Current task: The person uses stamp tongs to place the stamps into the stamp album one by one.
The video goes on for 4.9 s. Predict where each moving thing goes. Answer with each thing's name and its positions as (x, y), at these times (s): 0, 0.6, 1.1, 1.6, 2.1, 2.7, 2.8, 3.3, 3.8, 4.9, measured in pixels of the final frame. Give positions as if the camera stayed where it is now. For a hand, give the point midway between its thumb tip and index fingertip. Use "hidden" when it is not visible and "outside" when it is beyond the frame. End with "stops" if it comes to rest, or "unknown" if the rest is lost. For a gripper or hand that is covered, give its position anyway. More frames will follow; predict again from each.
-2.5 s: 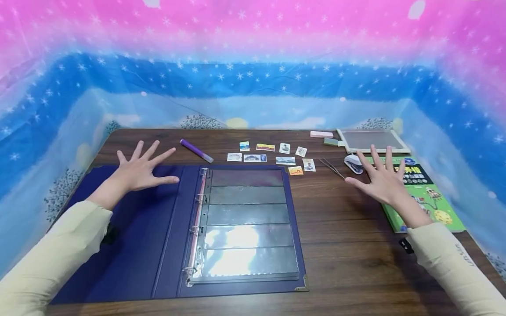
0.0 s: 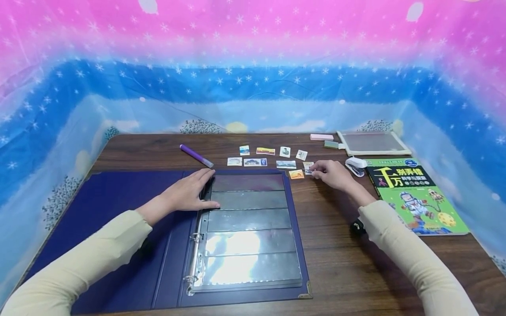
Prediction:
metal stamp tongs: (312, 171) (307, 175) (307, 173) (278, 160) (263, 160) (261, 160) (261, 160) (261, 159) (251, 161) (235, 178)
orange stamp: (296, 175) (296, 175) (295, 175) (266, 162) (251, 163) (250, 162) (250, 161) (249, 160) (241, 166) (227, 184)
right hand: (304, 171) (300, 173) (301, 171) (274, 160) (260, 161) (257, 163) (256, 163) (256, 160) (247, 162) (234, 176)

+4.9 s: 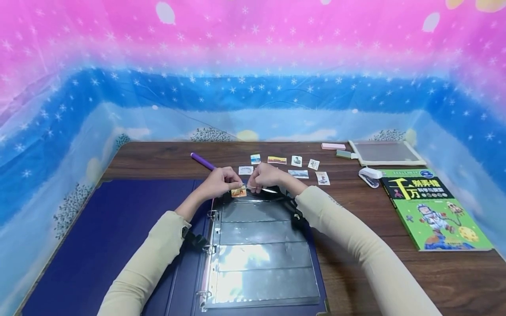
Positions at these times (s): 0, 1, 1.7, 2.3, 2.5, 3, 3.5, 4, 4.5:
metal stamp tongs: (249, 187) (256, 176) (258, 168) (259, 165) (262, 162) (272, 177) (268, 183) (268, 185) (269, 181)
white stamp with grey picture: (246, 170) (246, 170) (246, 170) (244, 170) (247, 167) (260, 185) (257, 192) stops
right hand: (245, 185) (252, 174) (254, 167) (256, 165) (260, 162) (268, 174) (265, 180) (265, 183) (266, 178)

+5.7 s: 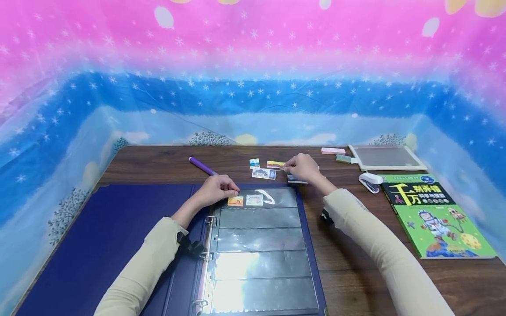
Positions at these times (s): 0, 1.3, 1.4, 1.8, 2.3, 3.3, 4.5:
metal stamp tongs: (281, 169) (289, 175) (289, 175) (293, 179) (283, 173) (282, 182) (291, 186)
wide white and navy stamp: (264, 174) (271, 185) (271, 186) (273, 182) (265, 182) (263, 186) (276, 196)
right hand: (278, 168) (284, 173) (285, 174) (288, 175) (280, 172) (278, 177) (287, 181)

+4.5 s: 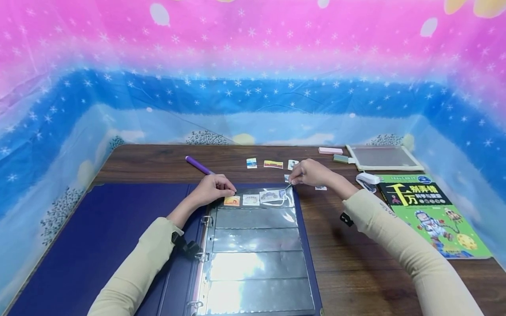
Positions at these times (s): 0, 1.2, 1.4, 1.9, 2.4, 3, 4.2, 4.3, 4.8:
metal stamp tongs: (289, 186) (294, 180) (303, 174) (312, 174) (311, 174) (312, 166) (263, 194) (261, 197) (255, 205)
long pale blue stamp: (290, 178) (290, 178) (290, 178) (290, 178) (290, 178) (294, 168) (249, 202) (248, 205) (237, 215)
left hand: (232, 190) (230, 190) (232, 195) (233, 212) (230, 215) (231, 214) (232, 208) stops
right hand: (284, 181) (290, 177) (299, 172) (307, 172) (304, 174) (306, 166) (259, 193) (257, 194) (251, 202)

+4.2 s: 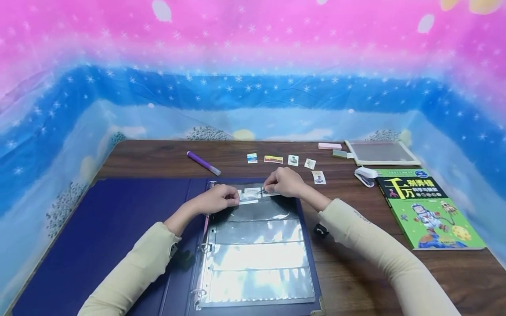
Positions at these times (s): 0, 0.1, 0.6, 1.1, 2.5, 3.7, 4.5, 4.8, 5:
metal stamp tongs: (263, 189) (262, 191) (255, 199) (253, 203) (322, 171) (330, 174) (323, 170) (290, 171) (272, 180)
long pale blue stamp: (250, 197) (249, 199) (239, 209) (235, 212) stops
tall cream stamp with a figure: (319, 177) (319, 177) (319, 177) (319, 177) (319, 177) (319, 177) (313, 176) (279, 176) (262, 187)
right hand: (259, 187) (258, 189) (252, 196) (250, 199) (314, 170) (325, 172) (317, 168) (287, 170) (270, 177)

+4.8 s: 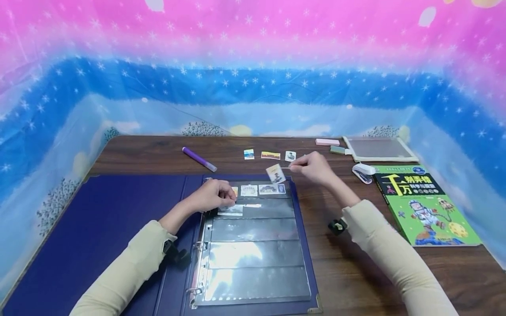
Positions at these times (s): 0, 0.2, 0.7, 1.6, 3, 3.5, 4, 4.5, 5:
metal stamp tongs: (287, 168) (269, 178) (263, 189) (268, 195) (271, 178) (264, 149) (261, 152) stops
tall cream stamp with a figure: (276, 174) (259, 185) (252, 196) (254, 205) (253, 209) stops
right hand: (284, 167) (267, 174) (259, 186) (265, 194) (268, 176) (260, 149) (256, 150) stops

